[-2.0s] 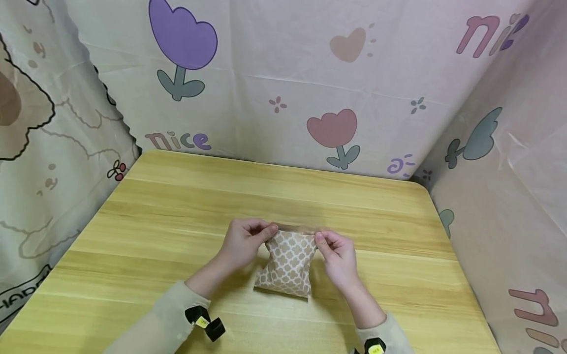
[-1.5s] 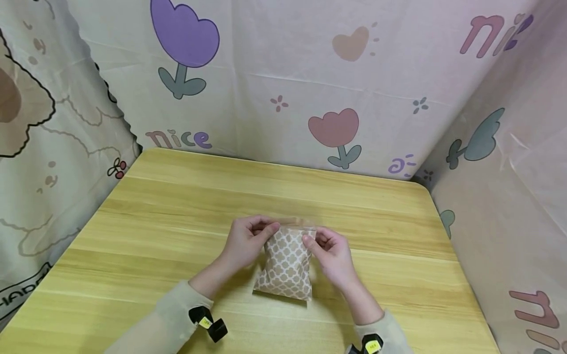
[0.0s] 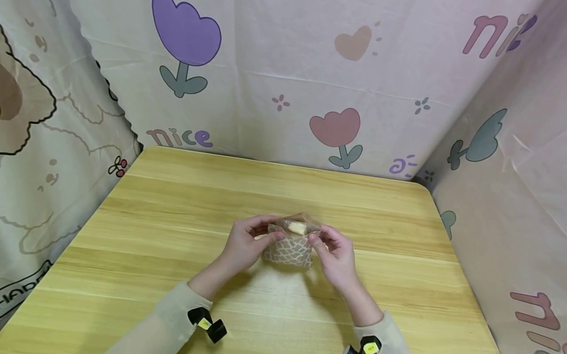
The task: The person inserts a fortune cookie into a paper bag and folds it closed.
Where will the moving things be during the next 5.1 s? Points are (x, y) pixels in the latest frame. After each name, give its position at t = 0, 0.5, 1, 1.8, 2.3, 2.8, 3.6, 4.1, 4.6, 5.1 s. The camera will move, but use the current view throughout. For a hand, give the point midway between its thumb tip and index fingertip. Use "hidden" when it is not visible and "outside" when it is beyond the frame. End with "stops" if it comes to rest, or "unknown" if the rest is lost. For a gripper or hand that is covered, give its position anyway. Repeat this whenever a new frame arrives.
brown paper bag with white lattice pattern: (291, 244) (289, 244) (287, 249) (287, 249) (286, 251) (286, 254) (284, 258) stops
left hand: (277, 231) (277, 231) (274, 229) (273, 230) (280, 235) (282, 238) (283, 242) (282, 239) (279, 242) (277, 240)
right hand: (305, 236) (303, 235) (300, 237) (299, 235) (302, 235) (300, 238) (293, 239) stops

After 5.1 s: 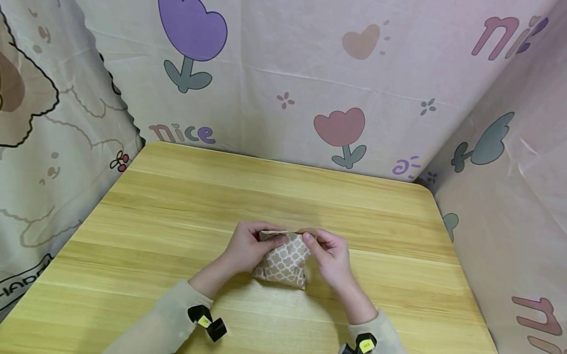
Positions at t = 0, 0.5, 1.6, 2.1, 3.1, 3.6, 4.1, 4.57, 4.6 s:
brown paper bag with white lattice pattern: (283, 259) (282, 257) (292, 248) (292, 246) (287, 257) (286, 258) (282, 257) (286, 263) (286, 263)
right hand: (298, 237) (296, 238) (311, 231) (303, 243) (307, 241) (299, 241) stops

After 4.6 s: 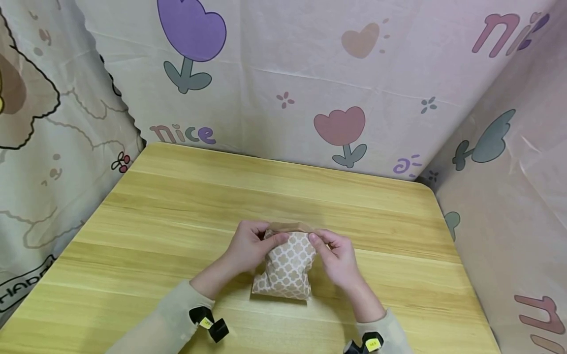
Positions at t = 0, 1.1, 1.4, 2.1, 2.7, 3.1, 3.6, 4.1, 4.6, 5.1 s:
brown paper bag with white lattice pattern: (286, 263) (287, 260) (288, 261) (286, 268) (289, 268) (291, 275) stops
right hand: (303, 240) (301, 242) (305, 242) (305, 245) (306, 247) (310, 249) (313, 247) stops

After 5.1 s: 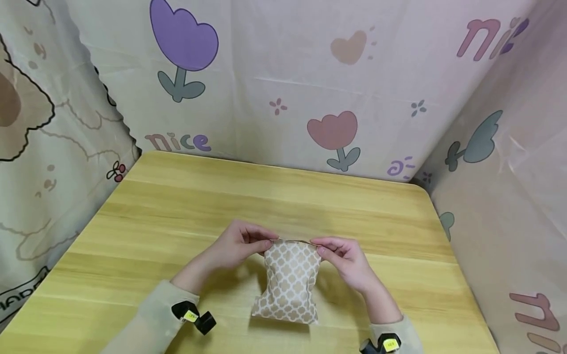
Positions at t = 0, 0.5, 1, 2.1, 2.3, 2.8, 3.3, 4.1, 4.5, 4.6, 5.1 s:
brown paper bag with white lattice pattern: (289, 280) (287, 272) (287, 268) (285, 269) (284, 272) (284, 275) (283, 271) stops
right hand: (311, 250) (312, 247) (311, 249) (307, 249) (308, 249) (308, 253) (306, 249) (304, 250) (302, 248) (300, 246) (291, 245)

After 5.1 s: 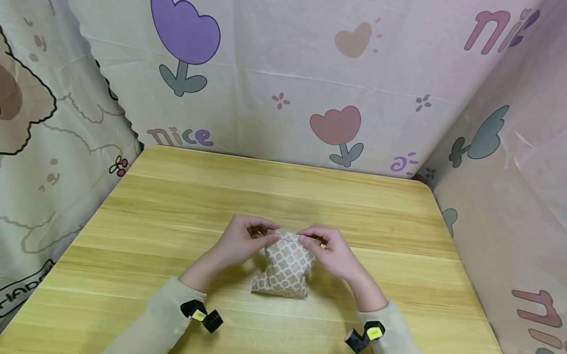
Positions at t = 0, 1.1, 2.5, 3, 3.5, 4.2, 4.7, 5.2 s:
brown paper bag with white lattice pattern: (285, 265) (288, 273) (294, 279) (291, 277) stops
left hand: (273, 236) (281, 249) (284, 250) (281, 250) (278, 249) (274, 246) (273, 245) (280, 246)
right hand: (294, 241) (293, 249) (286, 250) (287, 250) (295, 252) (303, 251) (305, 249) (282, 246)

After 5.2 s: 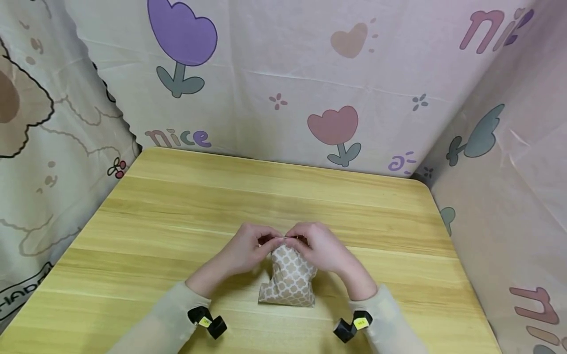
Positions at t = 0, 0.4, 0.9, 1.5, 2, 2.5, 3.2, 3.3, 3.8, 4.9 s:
brown paper bag with white lattice pattern: (289, 273) (289, 278) (289, 277) (289, 278) (288, 273) (288, 276) (290, 272) (290, 272) (292, 273) (292, 261)
left hand: (278, 246) (277, 248) (277, 249) (274, 250) (271, 246) (274, 246) (274, 245) (274, 245) (275, 246) (271, 232)
right hand: (280, 246) (280, 248) (283, 248) (293, 250) (299, 248) (303, 253) (306, 251) (306, 251) (307, 249) (308, 235)

